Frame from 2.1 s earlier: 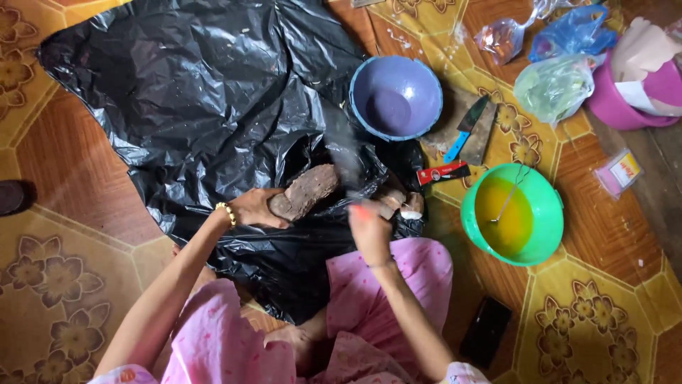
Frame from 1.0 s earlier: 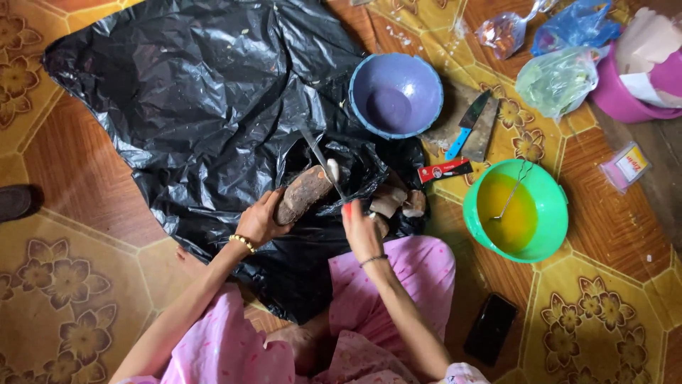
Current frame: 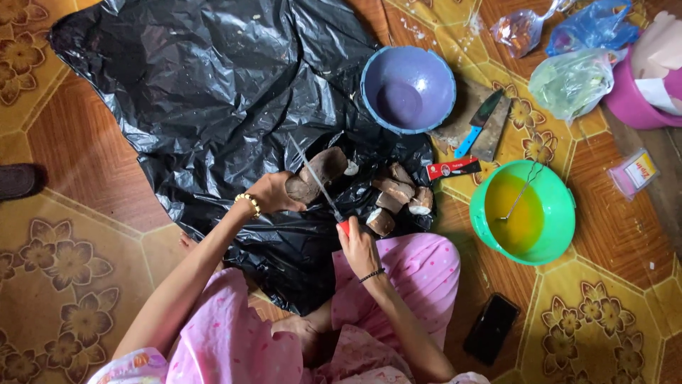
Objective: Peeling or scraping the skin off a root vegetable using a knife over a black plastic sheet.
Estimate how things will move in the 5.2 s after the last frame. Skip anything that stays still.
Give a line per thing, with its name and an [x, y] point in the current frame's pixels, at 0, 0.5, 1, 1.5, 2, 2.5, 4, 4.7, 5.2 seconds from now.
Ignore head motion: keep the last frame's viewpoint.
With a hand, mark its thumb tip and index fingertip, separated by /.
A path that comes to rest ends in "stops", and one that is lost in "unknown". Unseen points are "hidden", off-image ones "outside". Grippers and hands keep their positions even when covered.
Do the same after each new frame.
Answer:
large red-handled knife: [323, 189] [321, 183] [347, 193] [327, 183] [332, 176] [328, 182] [325, 179] [335, 167] [359, 185]
brown cassava root: [315, 176] [318, 175] [318, 178] [311, 183] [323, 174] [322, 187] [320, 179] [331, 179] [323, 176]
left hand: [304, 208]/[296, 182] [304, 210]/[297, 183] [307, 209]/[300, 186] [298, 186]/[304, 162] [312, 210]/[299, 183] [312, 209]/[300, 187] [318, 204]/[306, 179] [321, 214]/[301, 190] [317, 207]/[296, 186]
right hand: [336, 228]/[347, 221] [336, 226]/[346, 217] [346, 229]/[358, 218] [335, 218]/[343, 214] [340, 220]/[349, 213] [340, 222]/[351, 211] [337, 211]/[349, 198] [342, 211]/[353, 203] [350, 218]/[364, 210]

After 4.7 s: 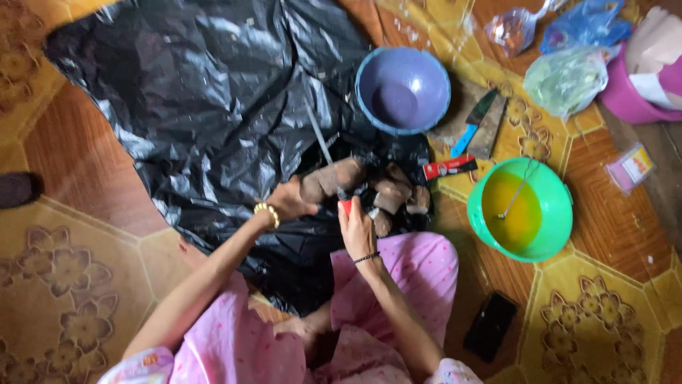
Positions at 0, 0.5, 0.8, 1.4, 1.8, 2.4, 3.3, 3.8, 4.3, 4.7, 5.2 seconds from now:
large red-handled knife: [331, 167] [356, 185] [324, 182] [327, 177] [327, 177] [326, 185] [357, 173] [373, 152] [330, 175] [340, 184] [310, 174]
brown cassava root: [328, 180] [321, 178] [321, 180] [321, 172] [322, 177] [311, 192] [311, 181] [322, 189] [302, 186] [303, 185] [300, 179]
left hand: [319, 215]/[299, 191] [315, 208]/[294, 188] [312, 208]/[303, 199] [314, 209]/[296, 186] [312, 215]/[296, 189] [318, 214]/[294, 190] [318, 190]/[303, 168] [276, 173]/[307, 177] [303, 213]/[287, 184] [303, 209]/[288, 182] [295, 200]/[282, 172]
right hand: [339, 211]/[350, 203] [348, 218]/[361, 210] [337, 217]/[347, 211] [341, 215]/[351, 207] [338, 214]/[347, 208] [325, 216]/[333, 215] [328, 213]/[341, 209] [347, 189]/[362, 181] [344, 215]/[353, 203] [338, 219]/[352, 207] [322, 209]/[330, 201]

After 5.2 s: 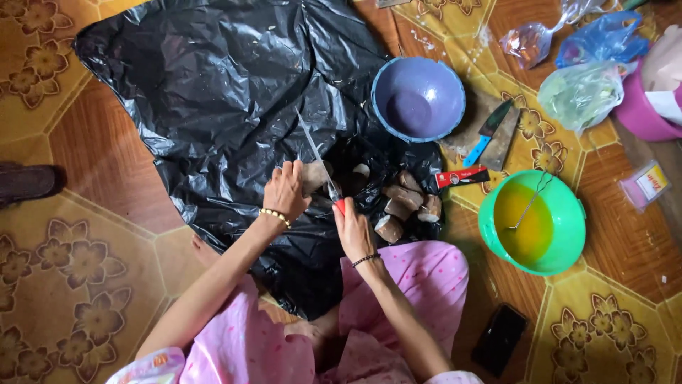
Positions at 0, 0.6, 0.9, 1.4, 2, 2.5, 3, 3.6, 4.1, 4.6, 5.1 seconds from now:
large red-handled knife: [324, 171] [348, 179] [328, 168] [338, 164] [329, 171] [342, 157] [337, 166] [335, 157] [343, 158] [337, 163] [366, 151]
left hand: [307, 197]/[296, 168] [319, 209]/[302, 182] [318, 204]/[305, 173] [316, 198]/[297, 167] [320, 208]/[304, 177] [320, 200]/[304, 171] [322, 206]/[309, 177] [318, 197]/[300, 172] [309, 190]/[303, 165] [310, 191]/[307, 158] [328, 198]/[316, 162]
right hand: [335, 207]/[343, 199] [356, 213]/[365, 203] [344, 211]/[353, 201] [347, 204]/[355, 194] [342, 209]/[351, 200] [350, 203]/[360, 193] [345, 208]/[359, 202] [341, 196]/[351, 188] [347, 197]/[359, 187] [344, 197]/[353, 192] [355, 185]/[360, 189]

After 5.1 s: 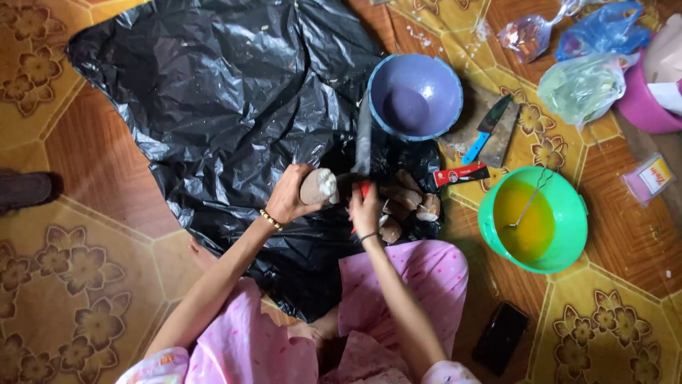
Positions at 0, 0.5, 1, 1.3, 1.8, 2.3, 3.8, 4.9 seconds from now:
large red-handled knife: [363, 155] [321, 164] [336, 154] [421, 130] [404, 162] [402, 152] [400, 134] [386, 181]
brown cassava root: [318, 187] [283, 188] [266, 189] [285, 191] [311, 239] [285, 293] [317, 264] [324, 214]
short cut cassava chunk: [331, 193] [331, 193] [340, 175] [400, 157] [409, 180] [412, 166] [421, 155] [421, 155]
small black plastic bag: [346, 186] [346, 186] [346, 186] [346, 186] [342, 207] [328, 233] [342, 212] [370, 216]
left hand: [326, 203]/[314, 167] [308, 201]/[277, 170] [295, 203]/[256, 174] [308, 212]/[282, 176] [304, 257]/[310, 222] [273, 314]/[286, 277] [312, 285]/[327, 246] [333, 223]/[333, 197]
right hand: [353, 189]/[358, 193] [350, 195]/[351, 172] [345, 192]/[359, 164] [396, 173]/[422, 153] [412, 187]/[430, 167] [413, 178]/[427, 155] [403, 193]/[404, 179] [367, 224]/[363, 211]

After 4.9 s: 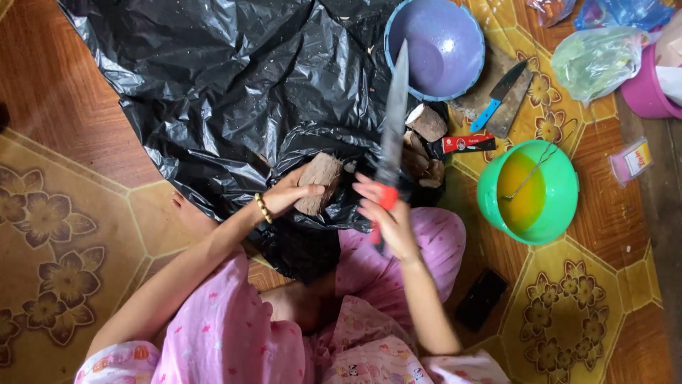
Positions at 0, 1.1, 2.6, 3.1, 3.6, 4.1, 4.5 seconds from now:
large red-handled knife: [391, 155] [383, 150] [328, 181] [330, 177] [335, 162] [336, 164] [339, 156]
brown cassava root: [318, 183] [327, 178] [327, 176] [327, 175] [319, 172] [322, 174] [324, 169]
left hand: [328, 196]/[328, 165] [335, 177]/[327, 161] [333, 200]/[328, 163] [332, 201]/[332, 164] [335, 188]/[321, 154] [335, 193]/[327, 161] [344, 194]/[329, 161]
right hand: [366, 201]/[361, 185] [378, 197]/[377, 186] [346, 219]/[352, 192] [347, 218]/[351, 191] [350, 201]/[345, 198] [352, 209]/[334, 209] [349, 198]/[345, 176]

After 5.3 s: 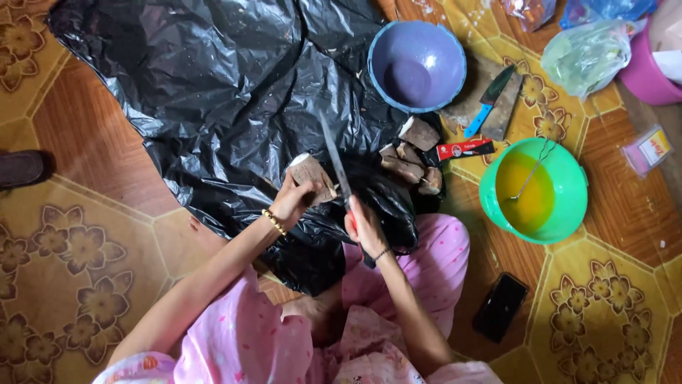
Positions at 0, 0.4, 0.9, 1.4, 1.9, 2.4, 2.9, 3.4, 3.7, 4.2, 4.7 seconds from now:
large red-handled knife: [341, 176] [324, 178] [324, 168] [324, 170] [314, 171] [319, 166] [339, 163] [312, 172] [317, 172] [324, 166] [327, 171]
left hand: [321, 185]/[309, 167] [323, 195]/[312, 170] [326, 194]/[311, 167] [323, 188]/[309, 162] [330, 191]/[315, 163] [333, 194]/[314, 165] [336, 193]/[316, 162] [325, 200]/[315, 165] [326, 205]/[321, 172] [331, 206]/[320, 172] [329, 197]/[315, 171]
right hand: [354, 194]/[348, 215] [345, 207]/[336, 229] [339, 207]/[340, 187] [344, 196]/[336, 198] [341, 208]/[334, 182] [337, 204]/[331, 185] [346, 196]/[332, 205] [338, 212]/[337, 188] [340, 217]/[335, 196] [337, 202]/[330, 204] [343, 200]/[326, 216]

